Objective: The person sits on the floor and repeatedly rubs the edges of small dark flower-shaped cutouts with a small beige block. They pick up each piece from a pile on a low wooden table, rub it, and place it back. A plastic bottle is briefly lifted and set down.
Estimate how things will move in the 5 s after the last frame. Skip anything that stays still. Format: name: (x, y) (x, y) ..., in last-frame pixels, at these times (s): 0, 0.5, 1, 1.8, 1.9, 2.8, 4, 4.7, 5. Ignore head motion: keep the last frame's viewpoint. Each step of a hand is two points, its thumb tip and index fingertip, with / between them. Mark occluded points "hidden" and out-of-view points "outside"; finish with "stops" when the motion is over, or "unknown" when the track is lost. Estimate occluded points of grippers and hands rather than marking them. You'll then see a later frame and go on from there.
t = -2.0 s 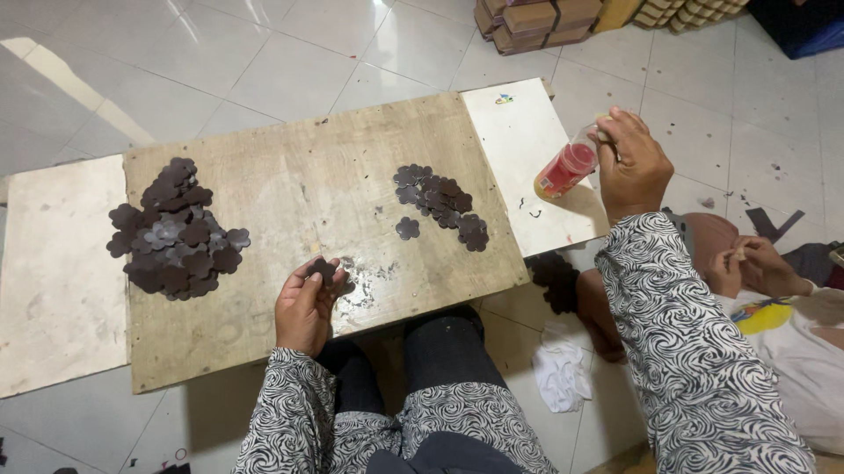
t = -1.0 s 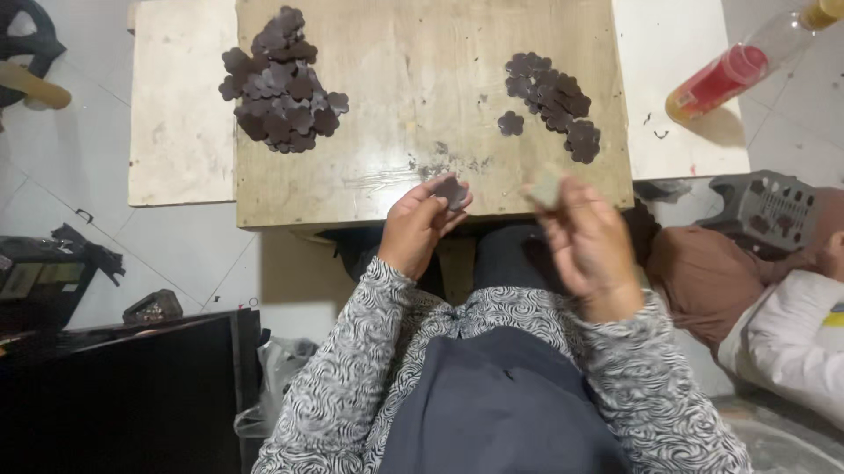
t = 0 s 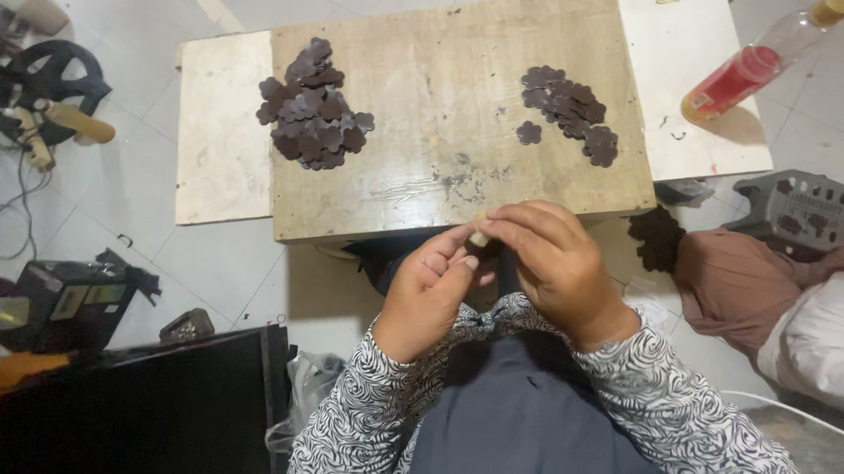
small beige block: (479, 238) (462, 242) (470, 236) (468, 250) (496, 229) (493, 252) (460, 246) (497, 228) (492, 225)
dark flower-shaped cutout: (489, 248) (474, 240) (457, 231) (467, 234) (462, 238) (474, 235) (474, 223) (463, 233) (475, 238)
left hand: (473, 258)/(488, 224) (465, 258)/(472, 209) (451, 240)/(472, 197) (450, 240)/(458, 201) (447, 241)/(452, 204) (472, 245)/(490, 223) (445, 235)/(485, 221) (443, 234)/(470, 226) (470, 251)/(483, 229)
right hand: (506, 244)/(483, 223) (497, 263)/(471, 241) (486, 261)/(479, 241) (479, 267)/(478, 251) (495, 259)/(496, 241) (507, 244)/(500, 230) (473, 261)/(474, 242) (503, 240)/(508, 227) (506, 232)/(507, 218)

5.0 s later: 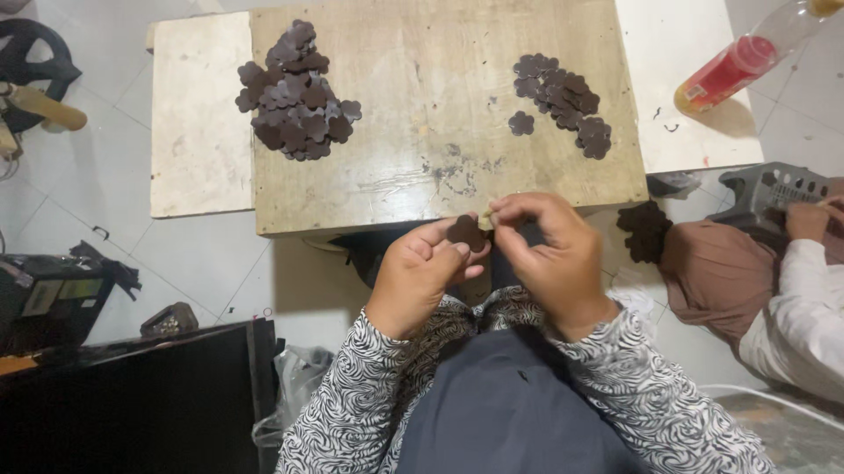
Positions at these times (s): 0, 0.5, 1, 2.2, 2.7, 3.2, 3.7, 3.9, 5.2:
small beige block: (485, 220) (480, 228) (490, 228) (502, 213) (485, 232) (491, 235) (503, 213) (461, 234) (541, 241)
left hand: (462, 246)/(475, 223) (466, 252)/(482, 231) (447, 241)/(472, 226) (460, 247)/(482, 218) (432, 223)/(460, 211) (456, 225)/(479, 211) (456, 240)/(476, 217) (478, 242)/(500, 220) (509, 151)/(484, 126)
right hand: (499, 227)/(500, 213) (500, 232)/(500, 220) (502, 242)/(505, 230) (515, 216)/(515, 204) (492, 246)/(496, 232) (497, 233)/(501, 216) (512, 216)/(516, 202) (489, 240)/(488, 227) (557, 228)/(559, 218)

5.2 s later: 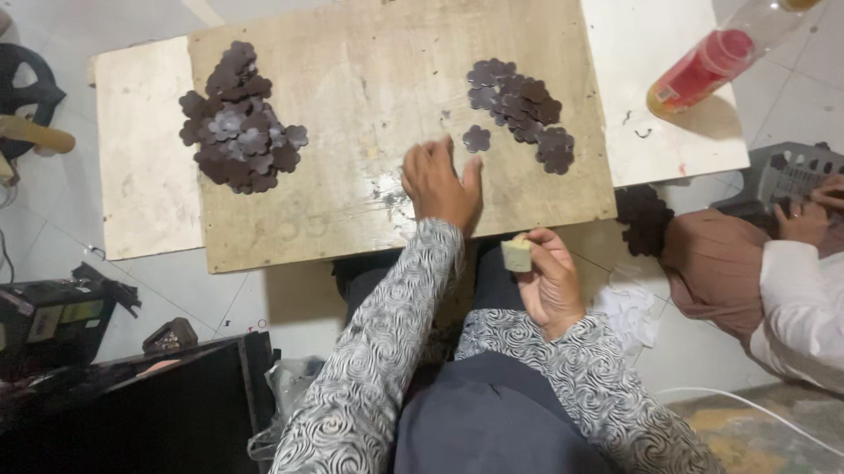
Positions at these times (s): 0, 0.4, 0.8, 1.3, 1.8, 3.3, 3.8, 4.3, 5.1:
small beige block: (516, 255) (510, 248) (490, 247) (420, 274) (425, 280) (434, 280) (423, 294) (452, 260) (448, 294)
dark flower-shaped cutout: (476, 138) (474, 145) (455, 243) hidden hidden (407, 282) (407, 285) (413, 295) (414, 295)
left hand: (477, 161)/(448, 136) (474, 150)/(462, 137) (449, 239)/(456, 218) (433, 278)/(450, 260) (429, 286)/(445, 255) (413, 276)/(436, 254) (418, 276)/(443, 262) (415, 287)/(439, 272) (432, 289)/(431, 264)
right hand: (531, 242)/(534, 230) (524, 233)/(527, 222) (499, 232)/(500, 224) (434, 273)/(433, 258) (439, 272)/(436, 257) (448, 302)/(442, 286) (435, 312)/(431, 298) (458, 280)/(451, 266) (458, 291)/(454, 280)

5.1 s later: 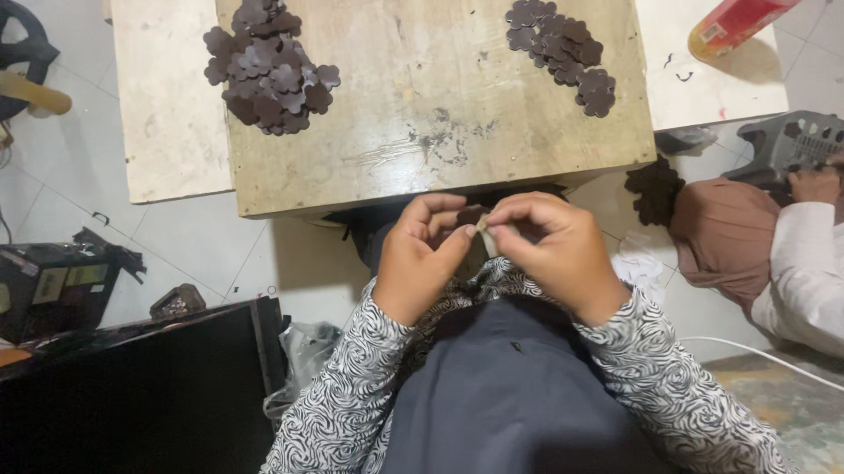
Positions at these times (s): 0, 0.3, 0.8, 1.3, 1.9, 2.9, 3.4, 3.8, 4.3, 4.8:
small beige block: (485, 234) (491, 216) (478, 203) (493, 193) (457, 214) (476, 198) (463, 225) (463, 222) (469, 208) (477, 204)
dark flower-shaped cutout: (470, 217) (459, 210) (467, 223) (458, 220) hidden (461, 224) (462, 216) (463, 209) (467, 236) (471, 235)
left hand: (470, 229)/(468, 206) (462, 221)/(474, 197) (468, 231)/(481, 210) (456, 232)/(469, 211) (448, 216)/(479, 210) (441, 224)/(464, 208) (451, 215)/(463, 193) (452, 221)/(474, 194) (458, 232)/(478, 217) (456, 237)/(474, 216)
right hand: (496, 231)/(492, 220) (501, 214)/(499, 196) (489, 215)/(484, 199) (498, 207)/(493, 189) (474, 242)/(468, 219) (480, 224)/(472, 205) (476, 235)/(475, 216) (476, 238)/(475, 223) (481, 229)/(474, 213) (488, 209)/(489, 193)

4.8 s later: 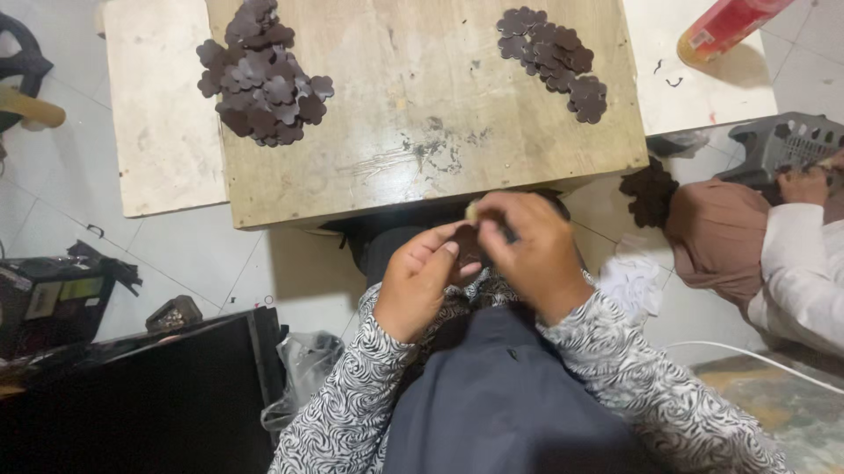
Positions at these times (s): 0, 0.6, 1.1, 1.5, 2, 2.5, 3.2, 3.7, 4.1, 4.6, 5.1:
small beige block: (472, 212) (485, 215) (460, 239) (477, 221) (456, 237) (455, 236) (485, 240) (450, 226) (446, 221) (444, 225) (483, 214)
dark flower-shaped cutout: (467, 242) (456, 226) (454, 219) (447, 221) (456, 218) (452, 217) hidden hidden hidden hidden (458, 235)
left hand: (452, 244)/(470, 223) (440, 233)/(460, 214) (439, 229)/(457, 212) (433, 228)/(450, 213) (443, 224)/(452, 209) (442, 225)/(454, 205) (458, 238)/(467, 225) (455, 233)/(474, 220) (450, 234)/(466, 215) (451, 237)/(466, 223) (440, 229)/(461, 208)
right hand: (483, 217)/(484, 200) (497, 229)/(503, 211) (475, 257)/(478, 238) (483, 234)/(489, 218) (471, 244)/(480, 225) (465, 246)/(472, 230) (485, 243)/(485, 224) (470, 235)/(464, 221) (468, 232)/(464, 216) (463, 236)/(459, 221) (501, 213)/(497, 191)

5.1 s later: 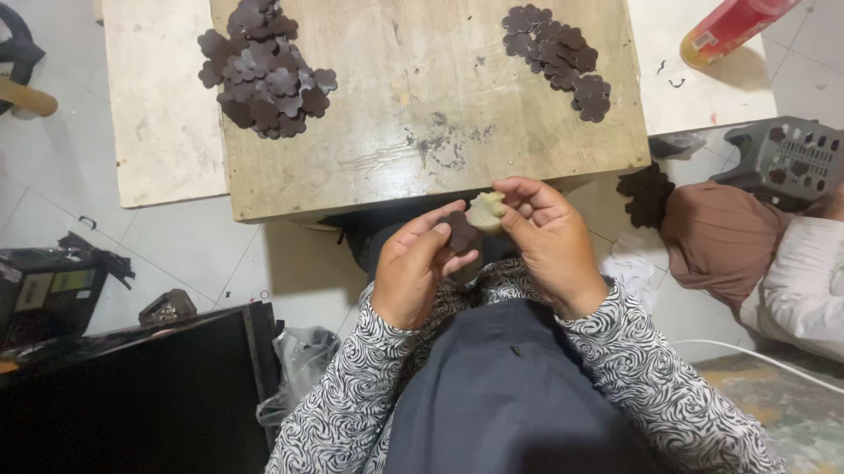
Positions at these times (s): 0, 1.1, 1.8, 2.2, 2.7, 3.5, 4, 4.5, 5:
small beige block: (485, 211) (476, 201) (482, 228) (460, 216) (467, 207) (471, 210) (458, 230) (444, 252) hidden
left hand: (442, 225)/(463, 204) (458, 240)/(469, 208) (466, 235)/(477, 202) (467, 241)/(479, 226) (455, 250)/(471, 231) (453, 253)/(471, 232) (443, 230)/(471, 225) (434, 220)/(463, 214) (448, 231)/(471, 233)
right hand: (503, 210)/(500, 188) (489, 211)/(482, 198) (491, 220)/(487, 207) (472, 226)/(469, 208) (481, 218)/(474, 203) (490, 218)/(481, 205) (456, 265)/(450, 245) (461, 265)/(457, 248) (473, 248)/(467, 234)

